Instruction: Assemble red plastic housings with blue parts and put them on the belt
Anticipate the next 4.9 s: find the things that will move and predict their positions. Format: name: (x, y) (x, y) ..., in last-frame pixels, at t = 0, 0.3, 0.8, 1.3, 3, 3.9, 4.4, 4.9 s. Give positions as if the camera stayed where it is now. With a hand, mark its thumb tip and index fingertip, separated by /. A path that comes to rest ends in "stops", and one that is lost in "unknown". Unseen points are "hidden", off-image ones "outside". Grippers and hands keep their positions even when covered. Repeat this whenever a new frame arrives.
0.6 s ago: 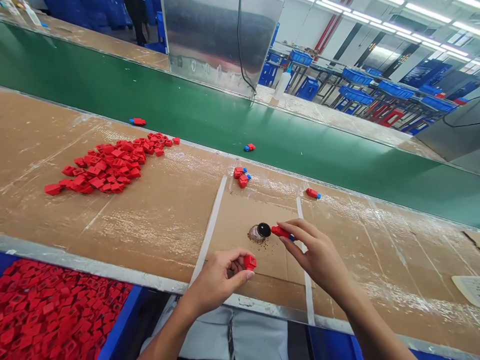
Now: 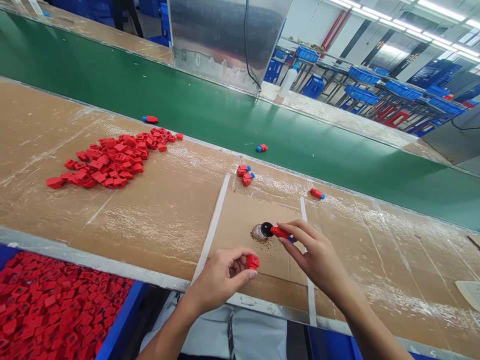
red and blue plastic part: (282, 233) (281, 234) (283, 234) (266, 259) hidden hidden hidden hidden
red and blue plastic part: (262, 148) (262, 148) (262, 148) (262, 148) (262, 148) (330, 129) (412, 219) (407, 292)
red square housing: hidden hidden hidden hidden hidden hidden (178, 214) (160, 222)
left hand: (256, 272)/(260, 268) (256, 272)/(260, 268) (251, 267)/(259, 262) (253, 267)/(262, 256) (116, 179)/(113, 180) unknown
right hand: (283, 237)/(275, 227) (281, 238)/(275, 228) (285, 241)/(279, 229) (268, 266)/(262, 251) unknown

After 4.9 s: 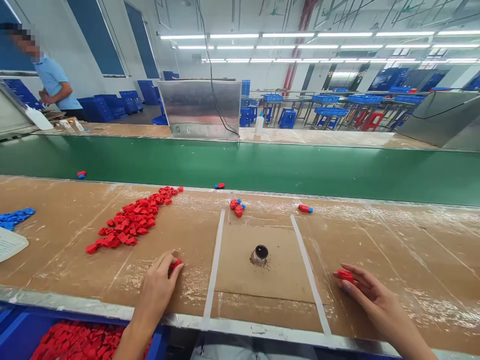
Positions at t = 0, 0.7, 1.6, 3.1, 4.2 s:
red and blue plastic part: (346, 276) (308, 256) (267, 248) (258, 249) (254, 282)
red square housing: (175, 264) (231, 260) (249, 279) (249, 280) (250, 286)
left hand: (181, 262)/(181, 265) (236, 264)/(234, 253) (255, 287)/(255, 277) (255, 288)/(255, 285) (254, 295)/(260, 293)
right hand: (344, 279)/(340, 268) (317, 265)/(309, 254) (279, 255)/(273, 249) (273, 257)/(268, 248) (262, 289)/(253, 287)

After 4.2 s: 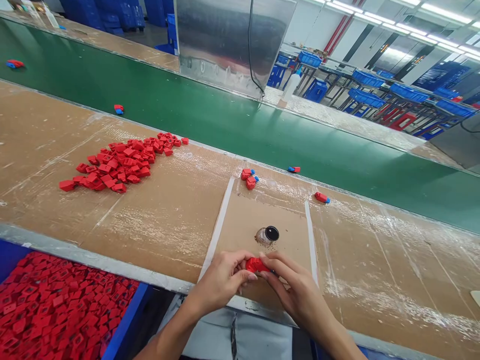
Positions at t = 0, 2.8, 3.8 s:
red and blue plastic part: (294, 170) (318, 178) (288, 237)
red square housing: hidden (233, 232) (252, 253)
left hand: (255, 275)/(262, 274) (246, 238)/(240, 231) (260, 264)/(259, 257)
right hand: (267, 272)/(257, 267) (319, 171)/(317, 172) (290, 241)/(287, 233)

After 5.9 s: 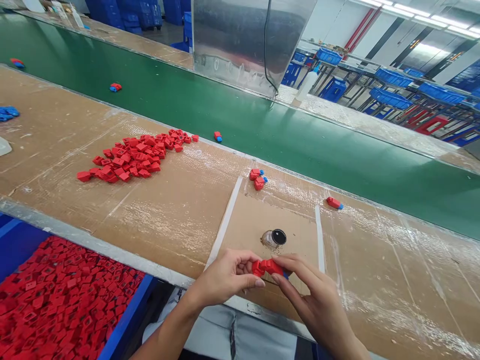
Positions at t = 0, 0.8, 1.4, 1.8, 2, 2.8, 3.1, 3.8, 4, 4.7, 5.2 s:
red and blue plastic part: (275, 268) (264, 273) (325, 293) hidden hidden hidden hidden hidden hidden hidden hidden
red square housing: (257, 268) (255, 271) (311, 284) hidden hidden hidden hidden hidden hidden hidden hidden
red and blue plastic part: (217, 136) (217, 136) (217, 136) (217, 136) (217, 136) (258, 136) (303, 143) (325, 240) (315, 238) (301, 239) (300, 239)
red square housing: hidden hidden hidden hidden hidden (188, 213) (214, 222) (256, 250) (256, 253) stops
left hand: (269, 285)/(268, 275) (259, 283)/(261, 288) (219, 267)/(228, 238) (136, 179)/(133, 178) (151, 173)/(149, 173) (194, 215)/(195, 212) (219, 225)/(220, 221) (262, 259)/(264, 245) (260, 263)/(264, 250) (261, 264)/(265, 254) (261, 267)/(266, 255)
right hand: (276, 274)/(271, 263) (270, 280)/(260, 278) (311, 293)/(301, 276) unknown

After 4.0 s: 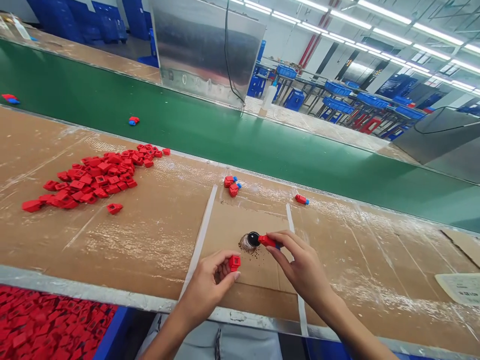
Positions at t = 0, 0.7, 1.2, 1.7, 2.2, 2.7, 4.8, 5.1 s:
red and blue plastic part: (270, 241) (262, 244) (261, 243) (252, 258) (240, 276) (231, 284) hidden hidden
red square housing: (235, 262) (234, 264) (235, 266) (236, 271) (235, 279) (232, 282) hidden hidden
red square housing: (115, 208) (115, 208) (115, 208) (115, 208) (115, 208) (115, 208) (161, 230) (186, 234)
left hand: (239, 271)/(242, 258) (239, 273)/(243, 261) (239, 276)/(244, 263) (241, 283)/(244, 274) (244, 292)/(249, 278) (237, 295)/(242, 295) (168, 231)/(165, 227) (193, 237)/(192, 232)
right hand: (271, 245)/(265, 238) (267, 248)/(261, 242) (268, 248)/(262, 241) (261, 262)/(256, 253) (251, 278)/(243, 271) (249, 288)/(238, 284) (295, 199)/(296, 193) (303, 200)/(301, 202)

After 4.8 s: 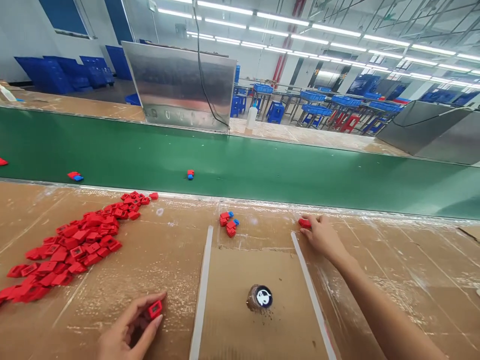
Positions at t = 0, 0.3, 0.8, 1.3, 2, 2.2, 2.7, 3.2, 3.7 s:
red and blue plastic part: (306, 223) (317, 232) (341, 288) outside outside outside outside outside outside
red square housing: (155, 309) (186, 313) (239, 332) (245, 346) (247, 353) (247, 354) outside outside outside
left hand: (163, 313)/(161, 298) (194, 319)/(193, 304) (247, 347)/(246, 320) outside/(254, 338) outside/(259, 352) outside/(259, 359) outside outside outside
right hand: (303, 225)/(302, 217) (312, 227)/(310, 227) (330, 266)/(326, 259) (301, 316)/(290, 292) (287, 315)/(279, 299) (288, 317)/(280, 304) (285, 319)/(279, 305) (285, 316)/(279, 303) outside/(265, 356)

